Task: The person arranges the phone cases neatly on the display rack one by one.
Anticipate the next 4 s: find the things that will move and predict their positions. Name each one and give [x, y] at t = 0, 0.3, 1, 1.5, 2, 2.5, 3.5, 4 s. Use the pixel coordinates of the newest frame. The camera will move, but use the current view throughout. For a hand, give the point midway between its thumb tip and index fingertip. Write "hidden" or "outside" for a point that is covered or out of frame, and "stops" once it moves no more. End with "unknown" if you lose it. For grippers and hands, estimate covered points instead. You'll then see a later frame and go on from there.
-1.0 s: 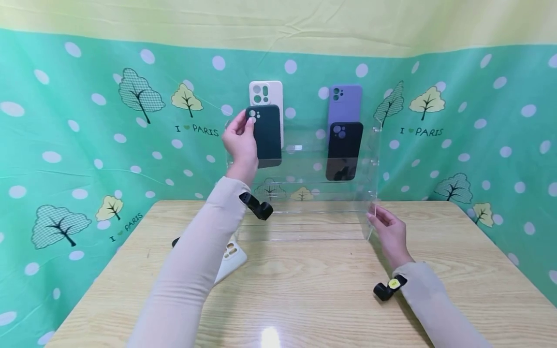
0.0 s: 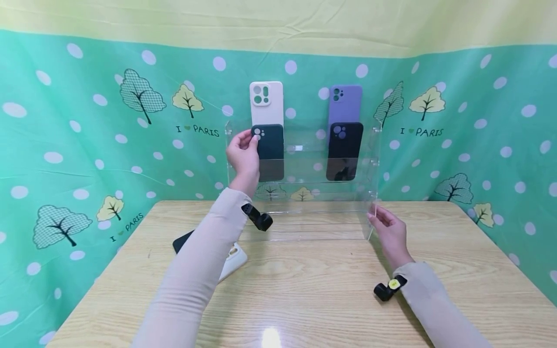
white phone case: [227, 265] [227, 265] [227, 265] [227, 265] [227, 265] [227, 265] [217, 268] [217, 273]
left hand: [250, 131] [251, 131] [240, 133] [231, 198] [229, 238] [226, 245] [229, 255] [227, 251]

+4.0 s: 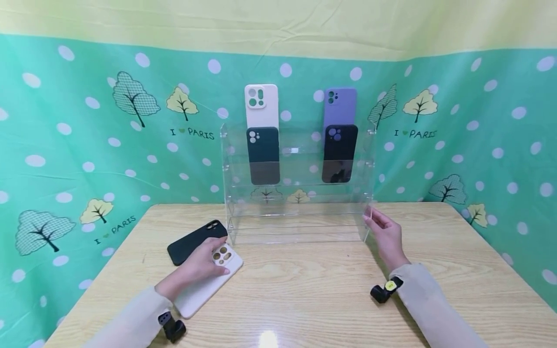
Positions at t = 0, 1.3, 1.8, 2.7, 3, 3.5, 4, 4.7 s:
white phone case: [209, 280] [247, 237] [294, 189] [341, 157] [344, 159] [343, 171] [343, 176] [343, 183]
left hand: [223, 255] [247, 202] [279, 153] [324, 125] [329, 130] [330, 143] [330, 150] [329, 158]

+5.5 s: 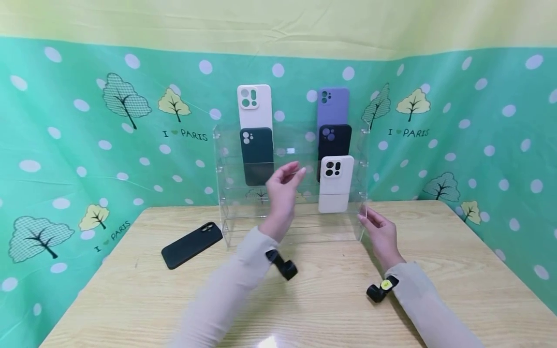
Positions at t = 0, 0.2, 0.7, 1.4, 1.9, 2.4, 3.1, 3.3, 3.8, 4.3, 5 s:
black phone case: [192, 245] [192, 245] [192, 245] [192, 245] [195, 246] [195, 245] [193, 246] [188, 247] [180, 241] [182, 203] [225, 158]
left hand: [299, 165] [272, 175] [199, 200] [204, 221] [207, 227] [208, 227] [198, 219] [192, 218] [184, 208] [180, 166] [205, 122]

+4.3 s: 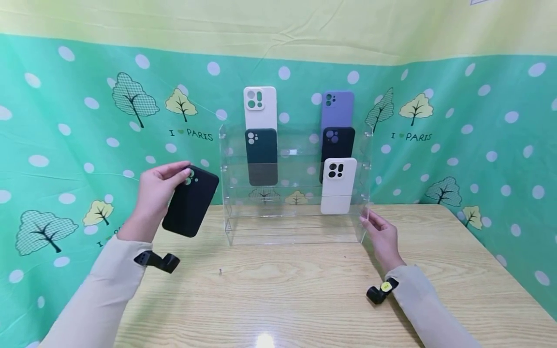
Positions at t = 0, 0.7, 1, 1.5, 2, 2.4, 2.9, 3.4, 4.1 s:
black phone case: [191, 200] [231, 158] [246, 157] [260, 172] [264, 181] [267, 187] stops
left hand: [187, 165] [212, 122] [224, 126] [236, 144] [243, 153] [249, 161] [248, 164] [248, 164] [237, 169]

